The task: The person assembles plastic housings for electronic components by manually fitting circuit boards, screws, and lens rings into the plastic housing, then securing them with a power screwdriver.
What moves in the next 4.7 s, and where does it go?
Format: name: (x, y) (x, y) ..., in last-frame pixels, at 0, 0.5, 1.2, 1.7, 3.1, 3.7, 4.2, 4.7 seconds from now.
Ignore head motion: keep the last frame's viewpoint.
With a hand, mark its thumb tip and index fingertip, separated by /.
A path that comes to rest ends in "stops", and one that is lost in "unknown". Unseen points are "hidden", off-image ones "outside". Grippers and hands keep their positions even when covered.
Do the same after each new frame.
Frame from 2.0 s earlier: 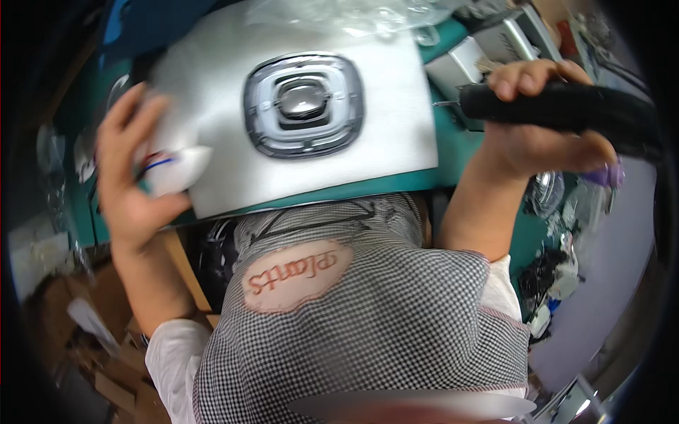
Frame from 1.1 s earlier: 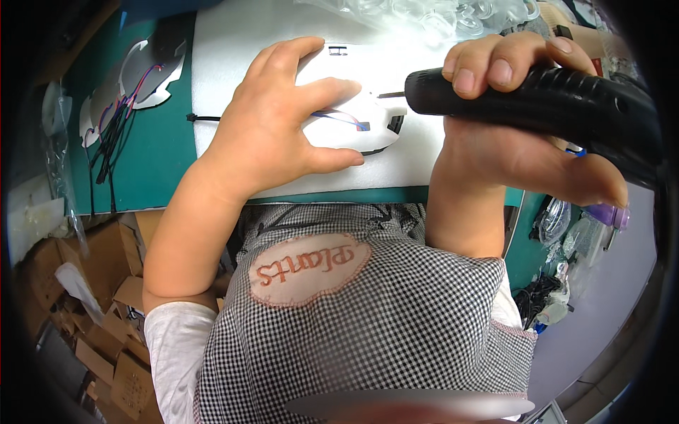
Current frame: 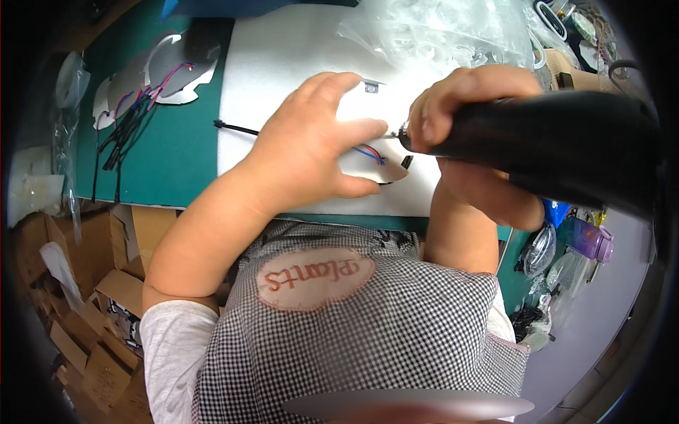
black power screwdriver: (530, 138) (556, 185) (536, 160) (518, 140) (598, 214) (584, 195) (524, 161) (497, 131)
white circuit board with wires: (361, 129) (356, 113) (366, 127) (366, 130) (364, 125) (370, 130) stops
left hand: (363, 174)/(379, 124) (336, 168)/(358, 106) (352, 174)/(376, 116) (352, 176)/(379, 120) (349, 174)/(370, 121) (345, 177)/(367, 114) (337, 175)/(343, 72) (340, 175)/(352, 71)
right hand: (512, 277)/(466, 73) (593, 302)/(607, 165) (580, 281)/(578, 149) (581, 231)/(537, 103) (606, 294)/(614, 188) (601, 269)/(595, 168) (590, 287)/(574, 127) (560, 255)/(506, 62)

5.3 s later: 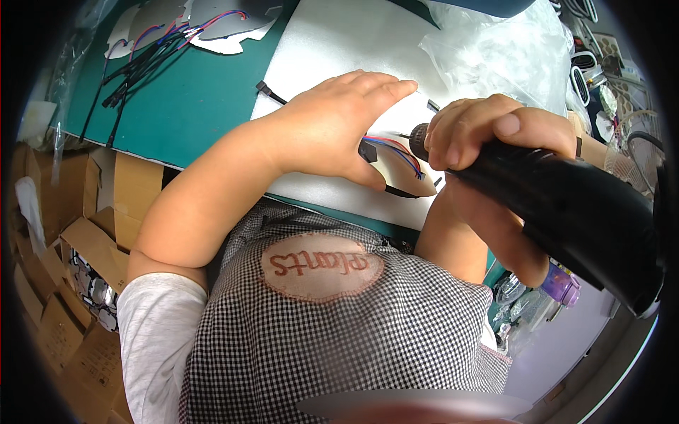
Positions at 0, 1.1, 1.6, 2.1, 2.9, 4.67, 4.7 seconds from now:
black power screwdriver: (541, 193) (544, 184) (553, 187) (549, 172) (560, 192) (490, 165) (491, 164)
black-rimmed plastic housing: (399, 146) (399, 146) (399, 146) (399, 146) (148, 220) hidden hidden
white circuit board with wires: (399, 140) (404, 140) (409, 145) (405, 143) (143, 200) hidden hidden
left hand: (372, 172)/(413, 83) (376, 173)/(418, 81) (380, 173)/(417, 86) (377, 172)/(412, 84) (114, 245)/(127, 176) outside outside
right hand: (509, 309)/(518, 115) (551, 294)/(556, 131) (535, 301)/(531, 125) (533, 279)/(515, 109) (595, 267)/(594, 182) (483, 163)/(478, 150) (483, 164)/(479, 150)

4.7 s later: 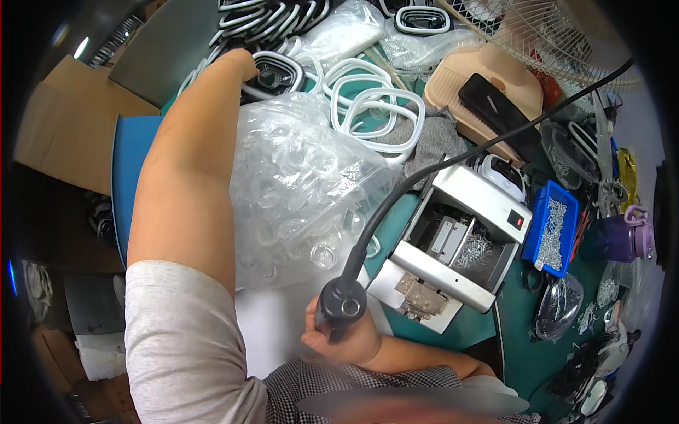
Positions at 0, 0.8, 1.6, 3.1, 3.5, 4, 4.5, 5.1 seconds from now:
black power screwdriver: (341, 307) (376, 260) (365, 281) (364, 303) stops
black-rimmed plastic housing: (272, 75) (260, 343) (273, 334) (278, 343) stops
left hand: (259, 74)/(250, 62) (214, 330)/(207, 339) (281, 347)/(270, 335) (263, 330)/(262, 319) (264, 333)/(259, 319) (272, 330)/(266, 330) (291, 361)/(279, 339) (257, 361)/(245, 347)
right hand: (304, 335)/(313, 314) (342, 283)/(344, 268) (352, 275)/(348, 260) (356, 303)/(345, 276) (359, 290)/(347, 270) (358, 290)/(346, 270) (361, 291)/(347, 269) (367, 295)/(352, 271)

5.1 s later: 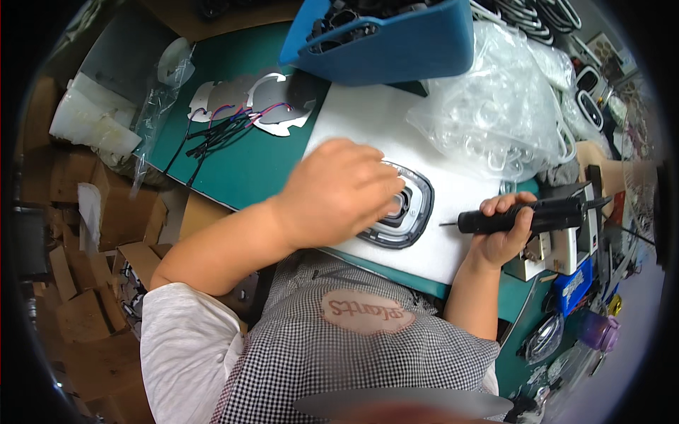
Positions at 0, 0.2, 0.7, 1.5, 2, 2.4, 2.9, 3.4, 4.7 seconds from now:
black power screwdriver: (520, 217) (525, 215) (527, 213) (524, 212) (522, 215) (523, 218) (521, 217) (523, 221) (585, 295)
white circuit board with wires: (282, 104) (282, 104) (282, 104) (282, 104) (282, 104) (282, 104) (282, 104) (282, 104) (262, 111)
left hand: (384, 204)/(399, 179) (323, 27)/(325, 11) (352, 28)/(346, 20) (374, 209)/(376, 202) (372, 207)/(375, 201) (372, 205)/(376, 199) (373, 203)/(377, 198) (300, 126)/(294, 89) (249, 183)/(257, 87)
right hand: (530, 213)/(522, 192) (531, 212)/(523, 191) (529, 212)/(523, 192) (532, 206)/(524, 188) (533, 207)/(523, 188) (534, 210)/(524, 190) (536, 212)/(525, 192) (539, 217)/(527, 195) (577, 340)/(593, 262)

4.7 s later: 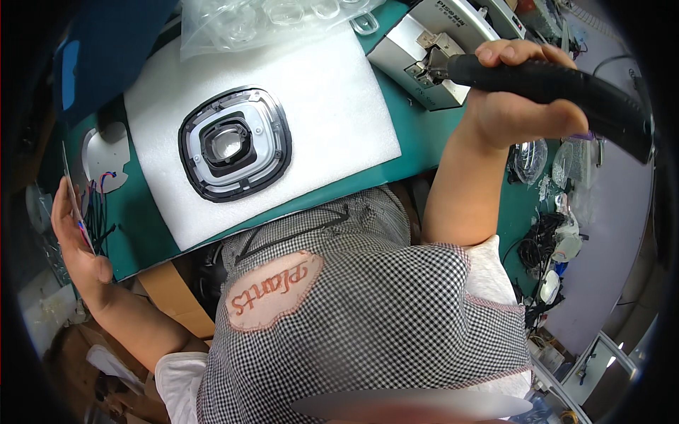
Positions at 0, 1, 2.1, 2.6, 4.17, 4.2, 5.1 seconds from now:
black power screwdriver: (554, 87) (313, 77) (281, 89) (208, 123) (356, 14) (415, 12) (553, 68)
white circuit board with wires: (76, 199) (230, 147) (233, 147) (227, 149) (230, 145) (232, 142) (229, 148)
left hand: (105, 272)/(62, 185) (244, 190)/(207, 119) (244, 194)/(211, 119) (248, 192)/(211, 120) (245, 189)/(213, 119) (245, 190)/(213, 119) (239, 200)/(203, 123)
right hand: (582, 153)/(536, 42) (553, 219)/outside (460, 223)/(202, 29) (346, 289)/(153, 106) (534, 124)/outside (578, 135)/outside (604, 140)/(536, 30)

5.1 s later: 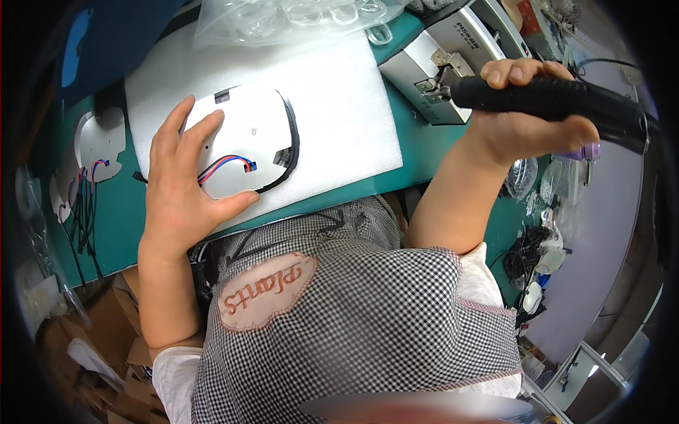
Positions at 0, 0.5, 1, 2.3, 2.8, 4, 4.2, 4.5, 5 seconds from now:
black power screwdriver: (554, 99) (504, 118) (474, 140) (269, 101) (212, 106) (267, 80) (318, 61) (324, 68) (366, 100)
white circuit board with wires: (238, 142) (218, 144) (218, 144) (226, 145) (228, 142) (231, 145) (216, 146) stops
left hand: (242, 195)/(214, 114) (284, 191)/(292, 144) (252, 179)/(266, 189) (242, 195)/(203, 98) (245, 189)/(201, 100) (249, 186)/(199, 93) (219, 174)/(177, 106) (207, 166)/(223, 143) (215, 176)/(233, 168)
right hand: (593, 165)/(543, 63) (618, 223)/(566, 65) (602, 252)/(544, 65) (470, 254)/(217, 9) (349, 287)/(150, 66) (502, 210)/(184, 15) (557, 201)/outside (577, 213)/outside (601, 280)/outside

